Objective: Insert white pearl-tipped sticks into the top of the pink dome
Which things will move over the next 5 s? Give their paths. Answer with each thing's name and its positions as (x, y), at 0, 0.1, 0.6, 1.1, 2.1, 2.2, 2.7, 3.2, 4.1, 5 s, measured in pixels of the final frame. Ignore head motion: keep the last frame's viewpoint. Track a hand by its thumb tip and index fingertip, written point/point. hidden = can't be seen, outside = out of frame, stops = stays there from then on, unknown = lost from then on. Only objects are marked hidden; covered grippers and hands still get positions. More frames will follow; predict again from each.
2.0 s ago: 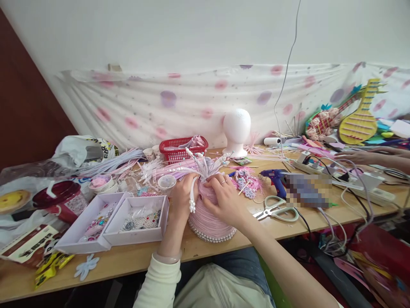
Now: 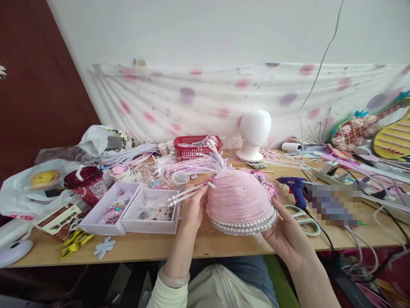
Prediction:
pink dome with pearl trim: (239, 201) (237, 196) (224, 171) (227, 168) (231, 168) (235, 169) (257, 212) (255, 211) (230, 213) (230, 213)
bunch of white pearl-tipped sticks: (188, 193) (184, 195) (197, 208) (198, 194) (200, 199) (201, 203) (189, 240) (186, 237) (185, 232) (201, 233)
left hand: (207, 184)/(207, 182) (203, 186)/(202, 185) (215, 193)/(220, 190) (209, 180)/(214, 173) (210, 180)/(215, 173) (212, 183)/(218, 176) (221, 233)/(229, 233) (213, 223)/(210, 224) (212, 219)/(208, 222) (226, 225)/(228, 224)
right hand: (265, 200)/(260, 193) (263, 193)/(258, 186) (245, 158)/(247, 156) (223, 185)/(213, 177) (217, 189)/(212, 177) (235, 185)/(229, 174) (286, 225)/(284, 214) (284, 222)/(280, 205) (249, 236)/(251, 249) (241, 232)/(240, 242)

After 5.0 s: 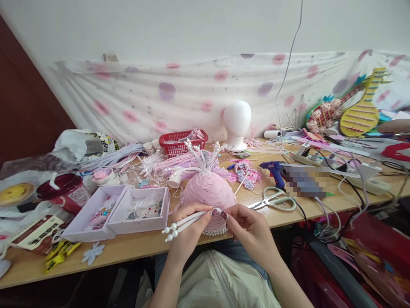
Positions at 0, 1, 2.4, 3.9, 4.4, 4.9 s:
bunch of white pearl-tipped sticks: (188, 222) (198, 225) (197, 225) (189, 207) (186, 209) (186, 210)
blue hot glue gun: (274, 170) (274, 170) (274, 170) (275, 178) (266, 186) (255, 194)
left hand: (211, 211)/(213, 210) (217, 212)/(223, 213) (214, 214)/(216, 213) (206, 198)/(203, 197) (203, 200)/(200, 200) (203, 201)/(199, 200)
right hand: (224, 214)/(224, 224) (231, 214)/(229, 229) (258, 198)/(256, 210) (274, 164)/(265, 178) unknown

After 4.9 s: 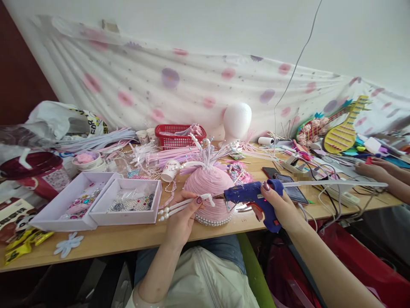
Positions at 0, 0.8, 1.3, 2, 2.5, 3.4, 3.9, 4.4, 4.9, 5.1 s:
bunch of white pearl-tipped sticks: (181, 206) (181, 206) (186, 207) (185, 206) (180, 203) (176, 165) (189, 153) (194, 158) (191, 158) (190, 158)
blue hot glue gun: (254, 197) (255, 198) (256, 201) (258, 209) (270, 175) (266, 172) stops
left hand: (200, 199)/(195, 197) (200, 200)/(193, 197) (203, 202)/(197, 199) (198, 200)/(192, 196) (195, 195)/(190, 194) (191, 169)/(193, 166) (194, 161)/(191, 163) (199, 161)/(200, 162) stops
right hand: (256, 181)/(255, 205) (258, 183)/(245, 199) (261, 188)/(257, 213) (269, 204)/(248, 207) (262, 172)/(263, 180) (245, 190)/(244, 194) (234, 179)/(235, 184) (238, 181)/(238, 185) (251, 178)/(248, 180) (239, 183)/(231, 181)

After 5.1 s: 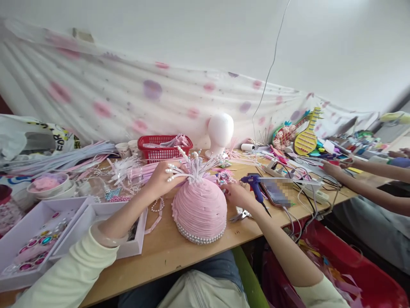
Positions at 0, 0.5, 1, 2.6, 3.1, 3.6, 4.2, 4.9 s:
bunch of white pearl-tipped sticks: (178, 173) (179, 173) (183, 172) (186, 172) (181, 175) (181, 176) (182, 178) (182, 163)
thin wooden skewer: (229, 185) (232, 182) (280, 169) (226, 176) (231, 177) (232, 176) stops
left hand: (187, 176)/(189, 176) (189, 177)/(189, 176) (191, 175)/(191, 175) (190, 175)/(191, 175) (188, 178)/(190, 176) (189, 176)/(191, 174) (194, 178)/(189, 174) (193, 168)/(188, 169)
right hand: (228, 192)/(220, 191) (236, 184)/(229, 184) (266, 166)/(273, 169) (224, 174)/(219, 178) stops

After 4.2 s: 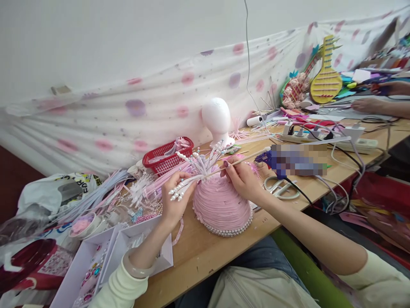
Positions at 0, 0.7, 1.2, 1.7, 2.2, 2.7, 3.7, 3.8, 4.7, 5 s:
bunch of white pearl-tipped sticks: (186, 185) (182, 170) (185, 173) (186, 175) (186, 177) (187, 177) (185, 176) stops
thin wooden skewer: (236, 163) (237, 165) (234, 168) (231, 168) (234, 172) (231, 163) (235, 173) (233, 172) (233, 164) (232, 164)
left hand: (197, 181)/(191, 178) (194, 171)/(191, 173) (196, 175)/(195, 177) stops
right hand: (226, 162)/(225, 173) (225, 165)/(223, 175) (223, 170)/(221, 176) (221, 169)/(221, 175) (224, 170)/(223, 176) (221, 165)/(223, 174) (231, 171)/(227, 175) (229, 170)/(227, 175) (221, 159)/(233, 174) (221, 159)/(234, 174)

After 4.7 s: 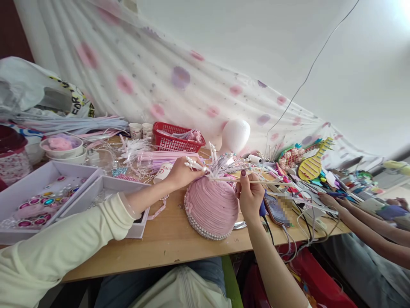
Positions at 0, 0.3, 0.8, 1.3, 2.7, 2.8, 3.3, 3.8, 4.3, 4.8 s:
thin wooden skewer: (250, 181) (249, 181) (244, 174) (241, 176) (238, 178) (238, 179) (240, 180) (245, 177) (244, 177) (248, 177)
right hand: (243, 172)/(243, 190) (242, 172)/(242, 190) (238, 164)/(238, 182) (236, 170)/(234, 178) (235, 176)/(239, 185) (235, 175)/(241, 184) (240, 180)/(241, 182) (250, 176)/(246, 177) (248, 171)/(239, 179) (250, 168)/(243, 180)

